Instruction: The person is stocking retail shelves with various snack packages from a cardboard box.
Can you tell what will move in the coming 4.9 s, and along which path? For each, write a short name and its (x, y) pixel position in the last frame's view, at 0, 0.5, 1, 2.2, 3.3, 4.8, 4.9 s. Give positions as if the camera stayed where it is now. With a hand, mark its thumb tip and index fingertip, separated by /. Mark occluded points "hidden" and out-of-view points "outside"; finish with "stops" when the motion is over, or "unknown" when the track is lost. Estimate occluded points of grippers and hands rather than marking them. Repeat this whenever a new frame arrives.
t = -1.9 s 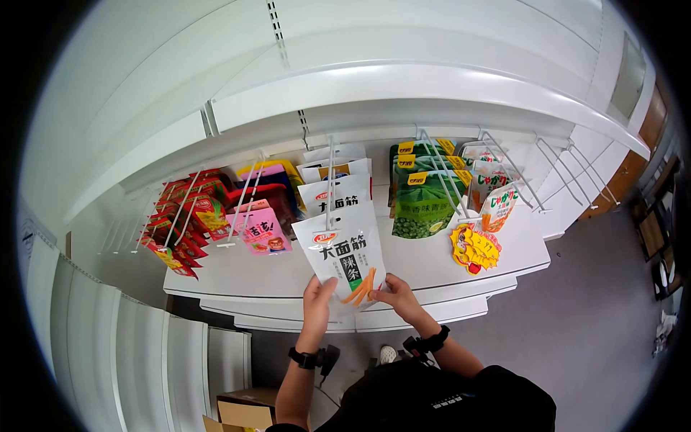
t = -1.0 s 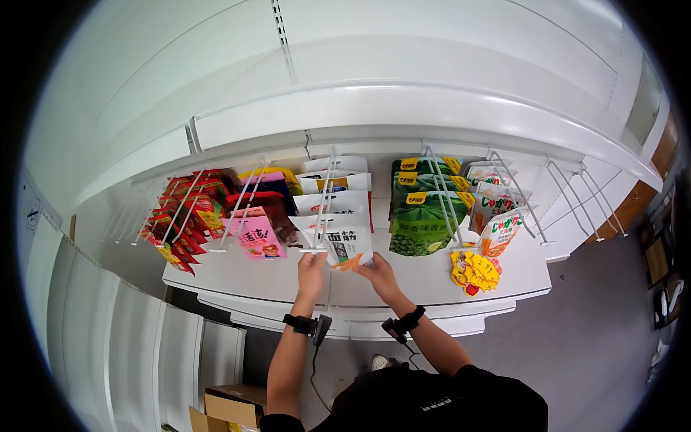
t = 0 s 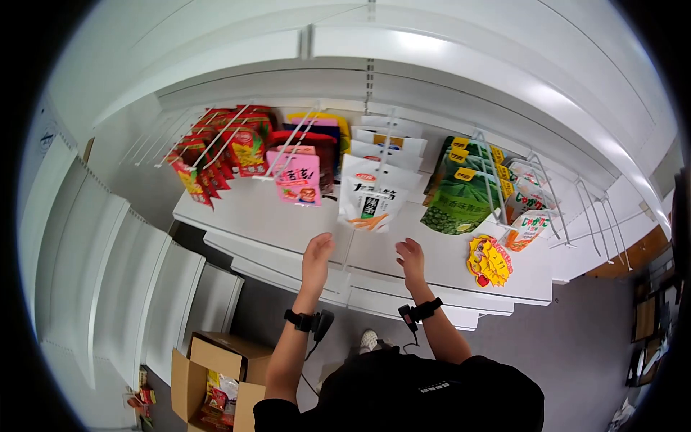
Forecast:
left hand: (331, 243)/(329, 235) (255, 333)/(261, 328) (224, 406)/(226, 401) outside (202, 421)/(207, 421) (233, 389)/(236, 389) (232, 390)/(235, 390)
right hand: (399, 245)/(405, 240) (366, 293)/(366, 290) (303, 340)/(304, 335) (216, 381)/(218, 382) (234, 381)/(235, 383) stops

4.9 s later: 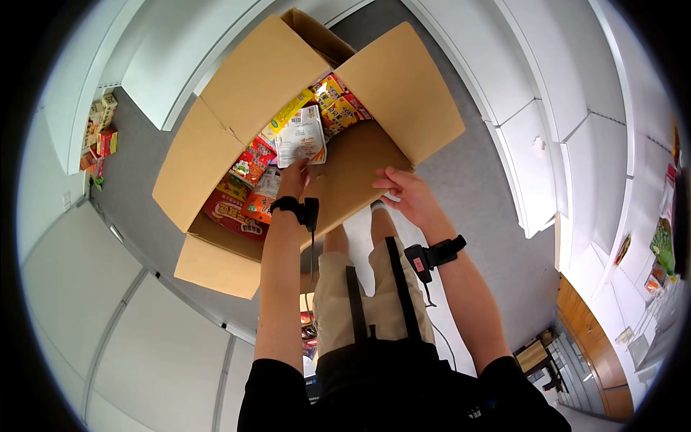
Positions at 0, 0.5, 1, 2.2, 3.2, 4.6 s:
white Calbee Jagariko pouch: (300, 136) (305, 193) (292, 239) (331, 350) (567, 383) (625, 325)
left hand: (302, 157)/(306, 158) (300, 213)/(302, 213) (288, 238)/(286, 243) (303, 380)/(314, 358) (518, 392)/(525, 367) (619, 320)/(616, 315)
right hand: (391, 169)/(380, 174) (395, 185)/(384, 186) (412, 209)/(401, 210) (372, 303)/(363, 275) (576, 391)/(578, 382) (610, 339)/(609, 324)

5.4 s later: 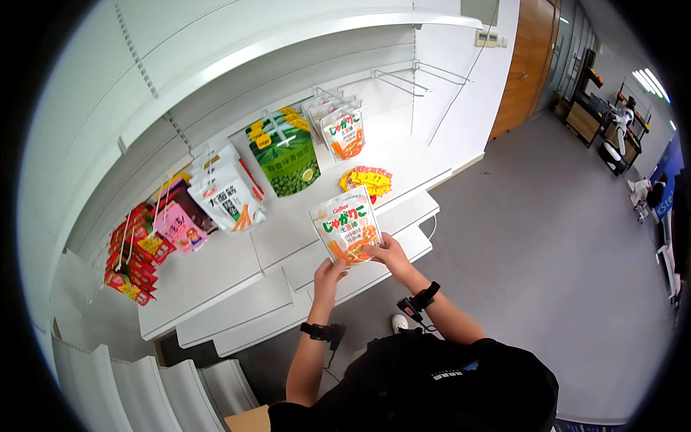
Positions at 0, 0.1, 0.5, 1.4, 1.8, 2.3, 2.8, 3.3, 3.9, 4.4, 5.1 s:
white Calbee Jagariko pouch: (348, 227) (356, 205) (371, 154) (356, 137) stops
left hand: (340, 260)/(345, 257) (349, 244)/(351, 241) (360, 226)/(360, 222) (340, 242)/(341, 238) (336, 252)/(336, 249) (327, 269)/(327, 265) (298, 331)/(299, 326) (272, 403)/(271, 397) outside outside outside
right hand: (367, 247)/(368, 240) (377, 225)/(377, 219) (396, 168)/(391, 165) (376, 149)/(374, 149) (371, 144)/(368, 143) (378, 152)/(374, 150) (374, 208)/(364, 213) (293, 282)/(286, 290) (242, 367)/(246, 372) (235, 391)/(242, 397) (243, 408)/(251, 415)

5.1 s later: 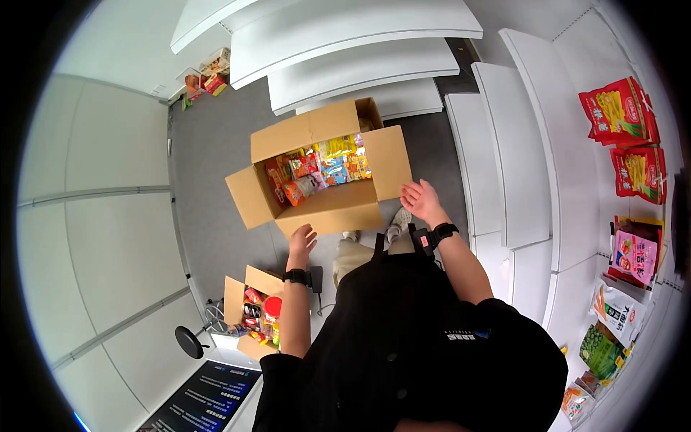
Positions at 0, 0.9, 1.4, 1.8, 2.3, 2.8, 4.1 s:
orange taro stick snack pouch: (300, 189) (300, 189) (298, 185) (302, 192) (314, 195) (331, 198) (465, 349)
left hand: (306, 225)/(310, 223) (292, 193)/(295, 200) (291, 183)/(297, 187) (296, 180)/(298, 189) (305, 200)/(303, 203) (321, 198)/(318, 201) (472, 355)/(470, 356)
right hand: (422, 180)/(407, 182) (393, 215)/(383, 216) (379, 211)/(371, 215) (384, 213)/(375, 214) (390, 216)/(378, 213) (416, 256)/(407, 251) (451, 363)/(473, 363)

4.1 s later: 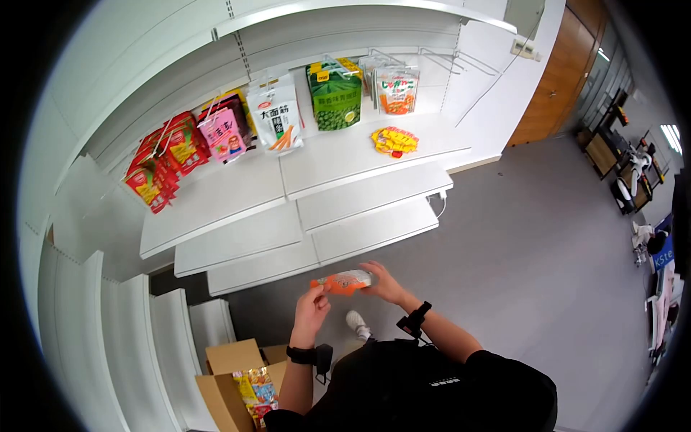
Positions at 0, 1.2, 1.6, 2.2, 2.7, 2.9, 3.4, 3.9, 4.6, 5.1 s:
orange taro stick snack pouch: (343, 283) (362, 168) (393, 136) (410, 106) (404, 95) stops
left hand: (319, 287)/(324, 287) (313, 198)/(319, 196) (346, 175)/(351, 175) (366, 173)/(368, 173) (366, 170)/(367, 171) (367, 168)/(367, 168) (367, 171)/(367, 171) (361, 188)/(360, 189) (328, 288)/(328, 283) (315, 375)/(312, 367)
right hand: (364, 292)/(363, 265) (378, 183)/(370, 187) (408, 150)/(399, 154) (422, 122)/(413, 122) (417, 110)/(409, 110) (416, 109)/(408, 109) (413, 107)/(404, 109) (416, 124)/(402, 131) (386, 175)/(370, 188) (329, 231)/(320, 247)

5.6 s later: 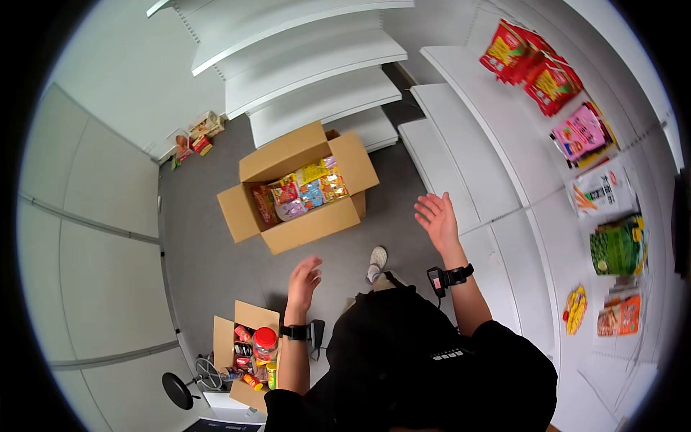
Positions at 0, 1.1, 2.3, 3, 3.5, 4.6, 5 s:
yellow and red Baby Star noodle bag: (334, 187) (334, 187) (334, 187) (334, 187) (334, 187) (305, 147) (292, 122)
left hand: (309, 264)/(316, 259) (292, 194)/(298, 196) (297, 182)/(299, 185) (286, 194)/(285, 200) (323, 193)/(323, 187) (298, 161)/(300, 162) (286, 137)/(290, 139)
right hand: (448, 194)/(427, 195) (398, 142)/(384, 150) (354, 170)/(353, 177) (349, 172)/(350, 177) (351, 174)/(351, 178) (336, 161)/(339, 166) (306, 143)/(310, 141)

